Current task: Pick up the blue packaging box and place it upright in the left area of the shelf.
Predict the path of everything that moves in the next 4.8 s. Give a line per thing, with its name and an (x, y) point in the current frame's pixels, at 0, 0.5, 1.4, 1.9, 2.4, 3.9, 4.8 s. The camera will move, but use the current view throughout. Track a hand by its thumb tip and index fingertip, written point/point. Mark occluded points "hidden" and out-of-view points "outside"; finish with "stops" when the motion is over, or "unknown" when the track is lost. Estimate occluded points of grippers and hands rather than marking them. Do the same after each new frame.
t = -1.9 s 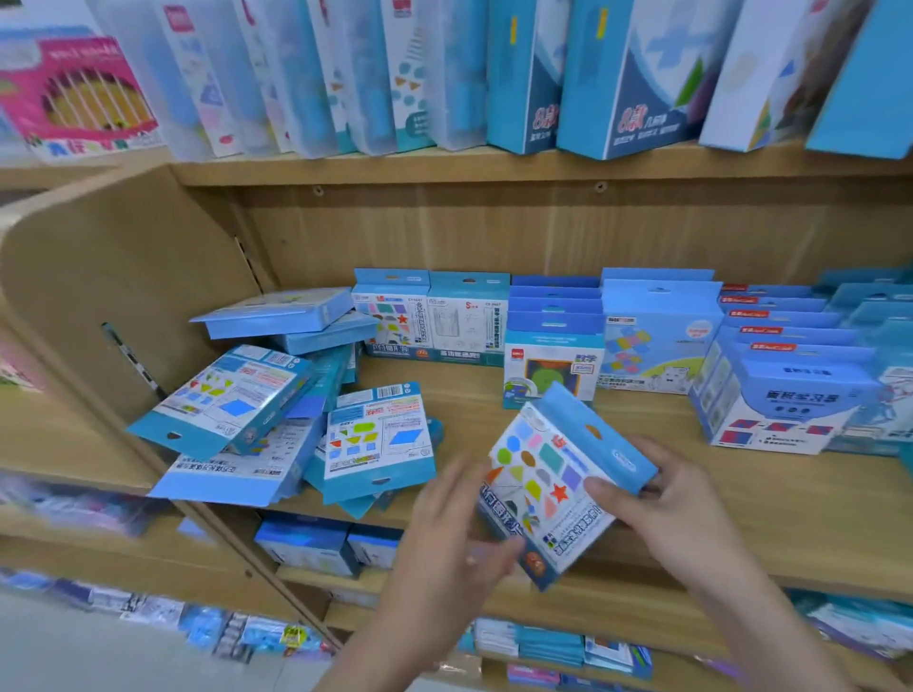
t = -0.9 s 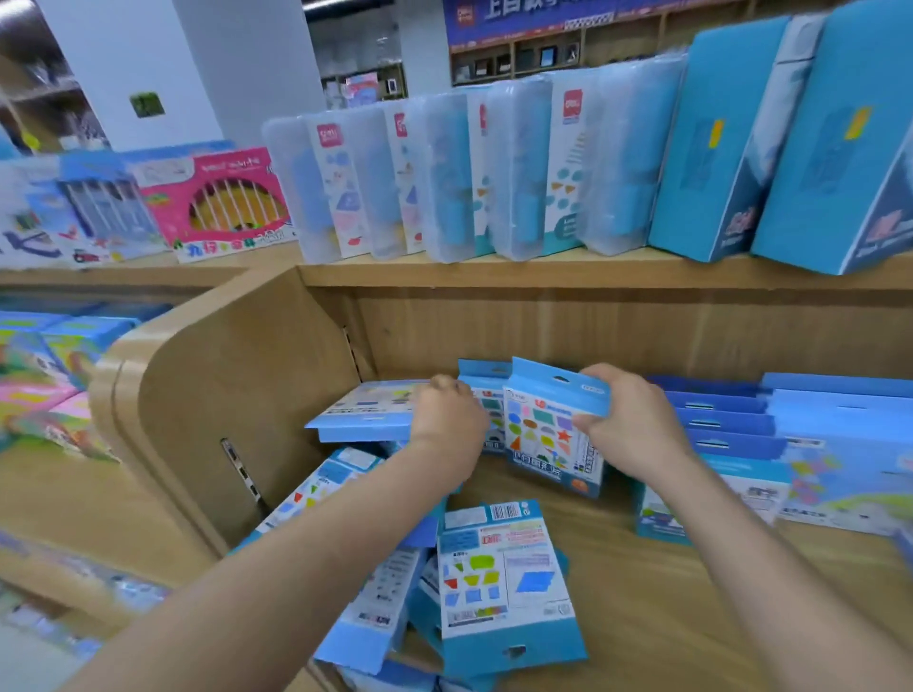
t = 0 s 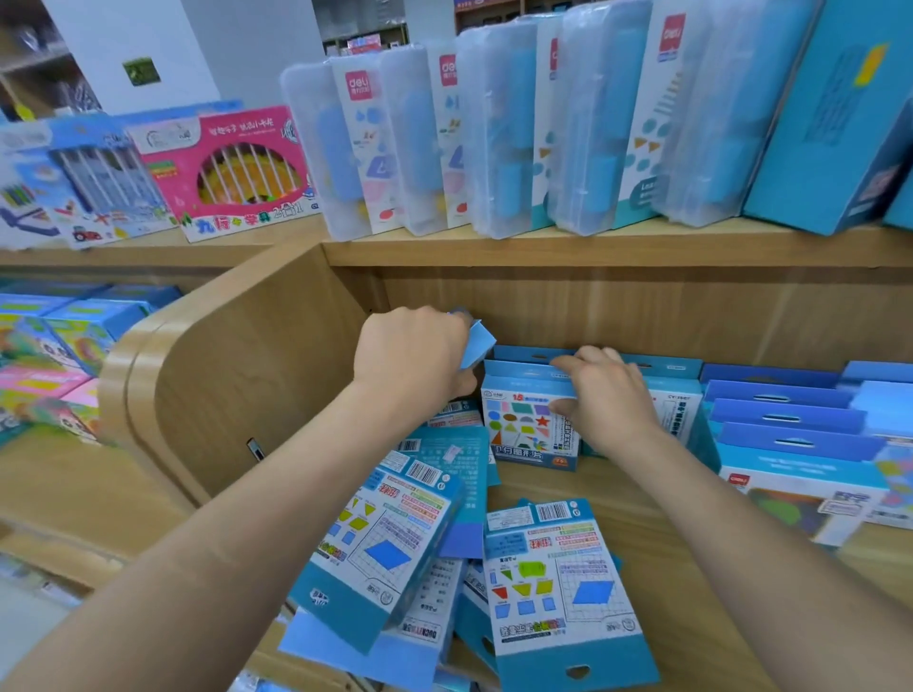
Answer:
light blue box with cartoon cat: (476, 340) (485, 310) (557, 500) (573, 481) (630, 386) outside outside
blue box with colorful shapes: hidden (500, 348) (582, 559) stops
left hand: (469, 355)/(459, 314) (498, 362)/(482, 311) (486, 625)/(576, 547) (472, 480)/(509, 450) (540, 307)/(573, 279) outside outside
right hand: (546, 396)/(552, 346) (547, 403)/(555, 343) (622, 512)/(611, 475) (665, 479)/(629, 456) (714, 447)/(750, 368) outside outside

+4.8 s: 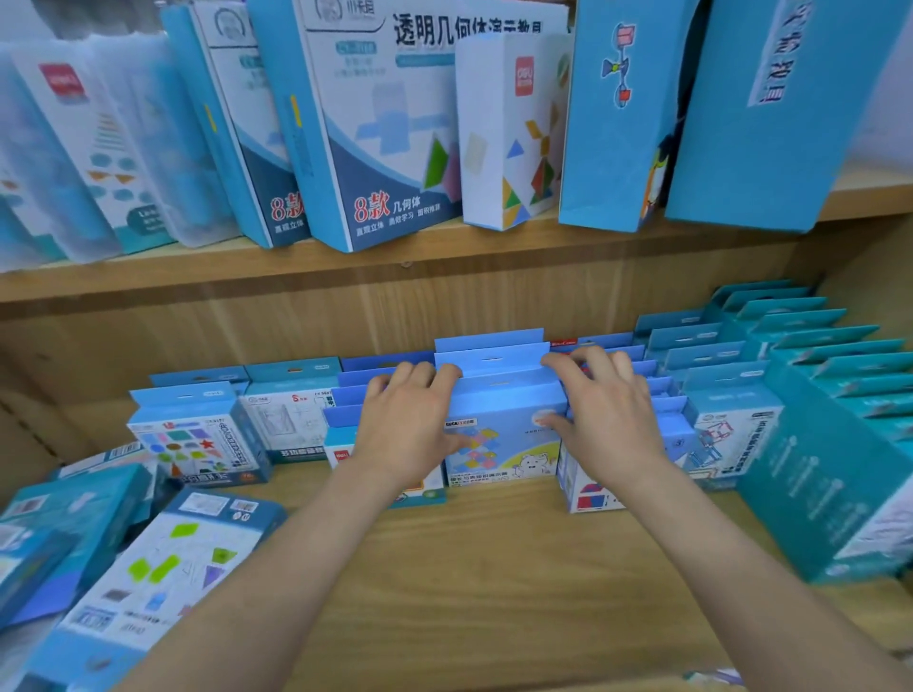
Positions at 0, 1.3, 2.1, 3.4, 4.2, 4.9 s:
blue box with colorful shapes: (160, 582) (160, 582) (147, 576) (413, 544) (378, 531) (203, 461)
left hand: (471, 431)/(455, 370) (300, 573)/(299, 545) (55, 640)/(111, 601) (360, 536)/(333, 490) (254, 547)/(266, 515) (31, 489)/(55, 473)
right hand: (539, 421)/(548, 365) (466, 487)/(470, 434) (187, 647)/(159, 557) (449, 521)/(450, 455) (389, 522)/(416, 505) (212, 449)/(223, 435)

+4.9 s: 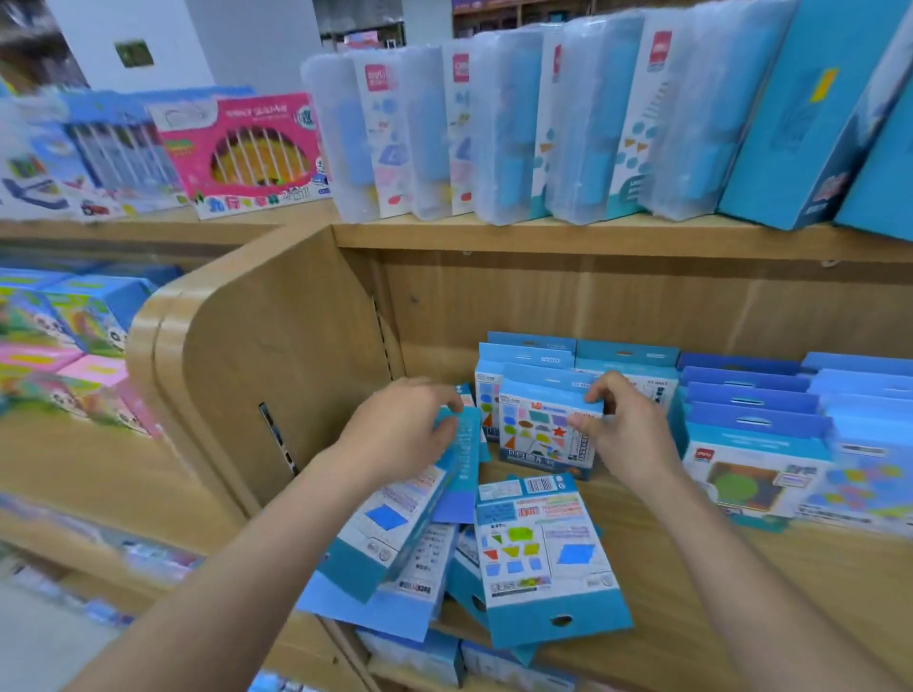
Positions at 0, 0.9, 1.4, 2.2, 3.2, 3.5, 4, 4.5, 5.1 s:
blue box with colorful shapes: (546, 421) (528, 417) stops
teal box with triangle and parallelogram diagrams: (385, 521) (400, 475) (368, 492) (487, 439) (745, 614) (896, 683) outside outside outside
left hand: (454, 413)/(459, 403) (449, 545)/(416, 446) (373, 619)/(395, 500) (423, 469)/(415, 417) (674, 578)/(665, 569) (801, 638)/(797, 631) outside outside (736, 457)/(726, 392)
right hand: (570, 413)/(590, 404) (552, 422)/(575, 385) (437, 525)/(413, 462) (536, 440)/(531, 408) (811, 585)/(822, 532) outside outside outside outside

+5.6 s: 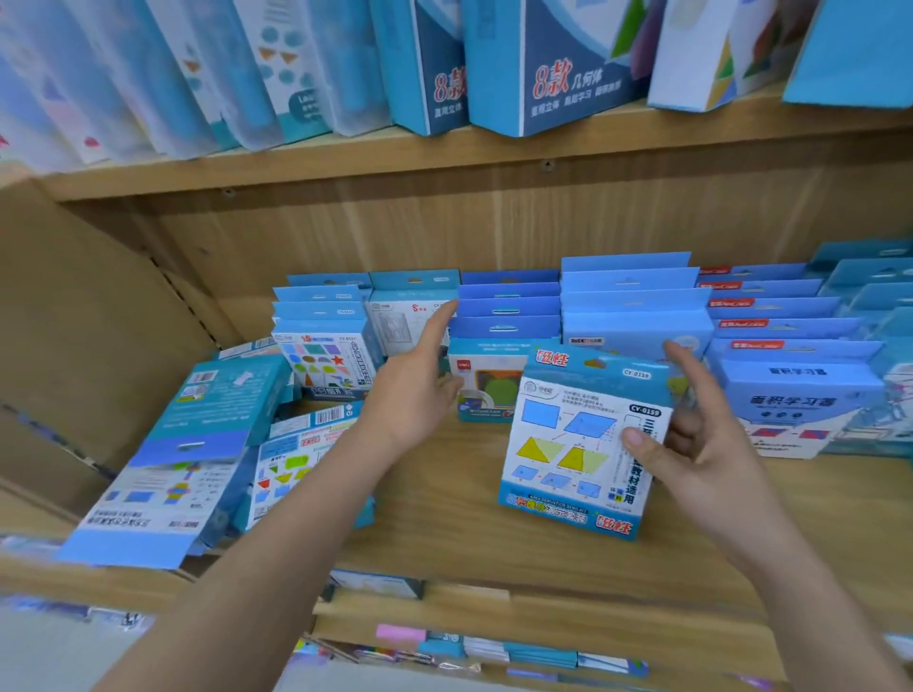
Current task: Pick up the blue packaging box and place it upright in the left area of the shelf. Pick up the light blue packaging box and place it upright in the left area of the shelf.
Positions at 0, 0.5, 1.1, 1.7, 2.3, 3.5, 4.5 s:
teal box with triangle and parallelogram diagrams: (585, 439) (529, 472) (553, 494) (589, 507) (591, 569) (545, 528) (545, 528)
teal box with triangle and parallelogram diagrams: (300, 459) (301, 472) (427, 454) (497, 492) (509, 543) (601, 515) (259, 459)
teal box with purple hang tab: (214, 408) (214, 408) (214, 408) (214, 408) (214, 408) (214, 408) (236, 406)
left hand: (460, 378)/(455, 300) (349, 561)/(368, 461) (381, 468)/(413, 431) (422, 416)/(447, 435) (484, 416)/(492, 448) (510, 529)/(517, 484) (211, 477)/(208, 415)
right hand: (624, 432)/(662, 346) (560, 463)/(587, 391) (598, 480)/(603, 450) (625, 493)/(625, 452) (562, 499)/(557, 450) (628, 492)/(630, 497) (253, 382)/(263, 382)

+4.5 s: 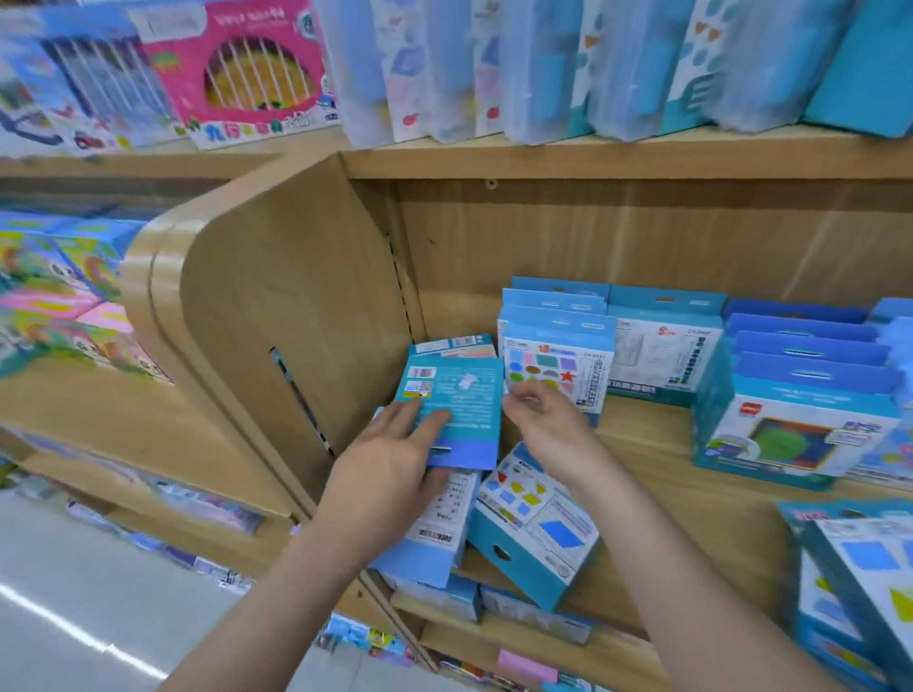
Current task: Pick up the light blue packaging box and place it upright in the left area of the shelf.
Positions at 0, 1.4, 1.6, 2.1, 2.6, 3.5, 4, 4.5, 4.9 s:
teal box with purple hang tab: (454, 408) (402, 408) (384, 394) (417, 351) (578, 407) (678, 500) (654, 526) (662, 533) (662, 533)
teal box with triangle and parallelogram diagrams: (454, 347) (440, 326) (440, 314) (655, 403) (693, 519) (818, 562) (803, 529) stops
teal and white box with line drawings: hidden (454, 386) (454, 386) (454, 386) (454, 386) (454, 386) (454, 386) (454, 386) (439, 377)
left hand: (445, 484)/(442, 416) (361, 466)/(368, 416) (341, 432)/(349, 399) (368, 387)/(368, 387) (529, 451)/(547, 415) (700, 581)/(705, 524) (645, 567)/(643, 516) (442, 490)/(430, 417) (440, 490)/(428, 413)
right hand: (502, 390)/(501, 390) (452, 334)/(437, 331) (472, 314)/(452, 314) (754, 348)/(717, 356) (798, 466)/(762, 479) (844, 476)/(826, 455) (675, 435)/(664, 405) (467, 401)/(470, 386) (446, 394)/(450, 403)

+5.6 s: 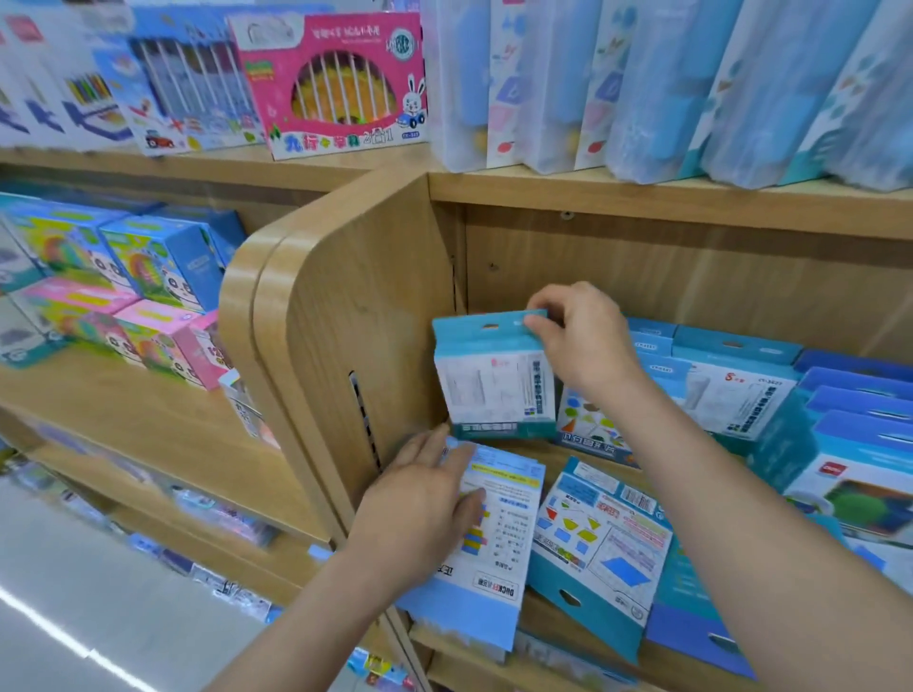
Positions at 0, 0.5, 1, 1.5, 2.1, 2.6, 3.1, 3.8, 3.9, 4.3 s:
blue box with colorful shapes: (651, 344) (651, 344) (651, 344) (651, 344) (651, 344) (651, 344) (627, 337) stops
blue box with colorful shapes: (599, 421) (599, 421) (599, 421) (621, 410) (590, 403) (606, 406) stops
teal and white box with line drawings: (494, 375) (517, 350) (750, 423) (797, 401) (717, 409) (714, 404) (724, 403) (720, 406) (724, 405) (745, 389)
left hand: (485, 480)/(474, 421) (483, 400)/(433, 324) (690, 428)/(663, 406) (611, 392)/(622, 333) (566, 383)/(582, 334) (589, 384)/(602, 334) (611, 404)/(594, 362) (599, 394)/(585, 365) (595, 393)/(586, 364) (589, 393)/(578, 369)
right hand: (528, 309)/(527, 317) (585, 294)/(585, 304) (796, 423)/(766, 369) (820, 401)/(819, 358) (748, 396)/(739, 358) (738, 385)/(736, 329) (759, 389)/(752, 321) (793, 390)/(766, 346) (785, 389)/(770, 333) (658, 413)/(646, 402)

